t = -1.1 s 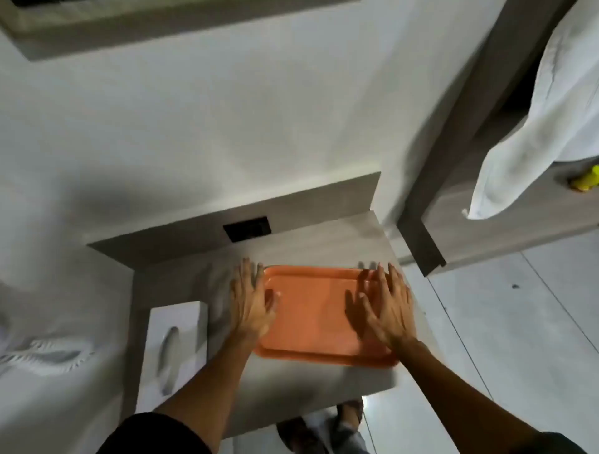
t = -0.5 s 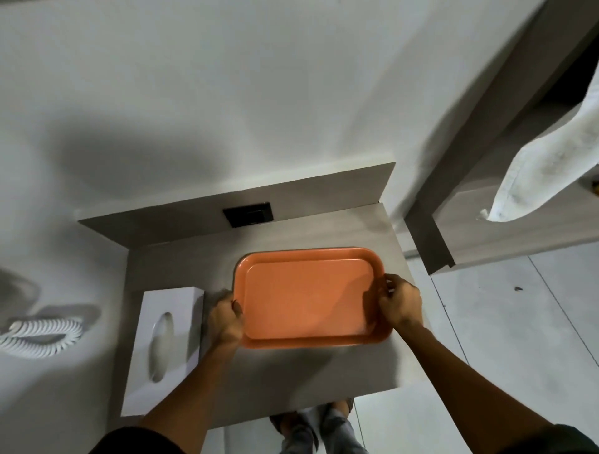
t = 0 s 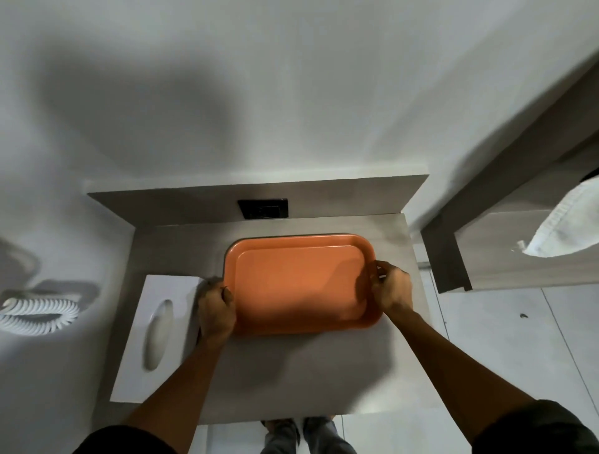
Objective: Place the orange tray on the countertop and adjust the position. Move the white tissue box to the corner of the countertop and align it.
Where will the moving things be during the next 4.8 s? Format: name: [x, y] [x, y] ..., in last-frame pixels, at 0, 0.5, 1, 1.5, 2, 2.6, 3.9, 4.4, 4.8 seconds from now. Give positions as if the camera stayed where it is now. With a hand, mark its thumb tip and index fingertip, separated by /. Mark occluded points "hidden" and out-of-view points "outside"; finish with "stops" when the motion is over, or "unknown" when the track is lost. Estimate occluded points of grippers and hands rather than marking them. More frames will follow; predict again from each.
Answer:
orange tray: [301, 285] [302, 282] [302, 285] [300, 266] [299, 260] stops
white tissue box: [159, 337] [159, 337] [159, 337] [159, 337] [159, 337] [159, 337] [147, 282] stops
left hand: [223, 294]/[224, 292] [271, 325]/[253, 293] [286, 372]/[271, 330] [286, 347]/[269, 311] [283, 338]/[270, 302] [180, 346]/[139, 325] [173, 304]/[119, 287] [170, 306]/[119, 291] [176, 326]/[140, 311]
right hand: [376, 275]/[374, 266] [332, 321]/[337, 284] [325, 364]/[325, 328] [321, 342]/[323, 306] [318, 335]/[321, 298] [227, 361]/[221, 323] [220, 381]/[217, 341] [193, 321]/[194, 286] [171, 300]/[164, 270]

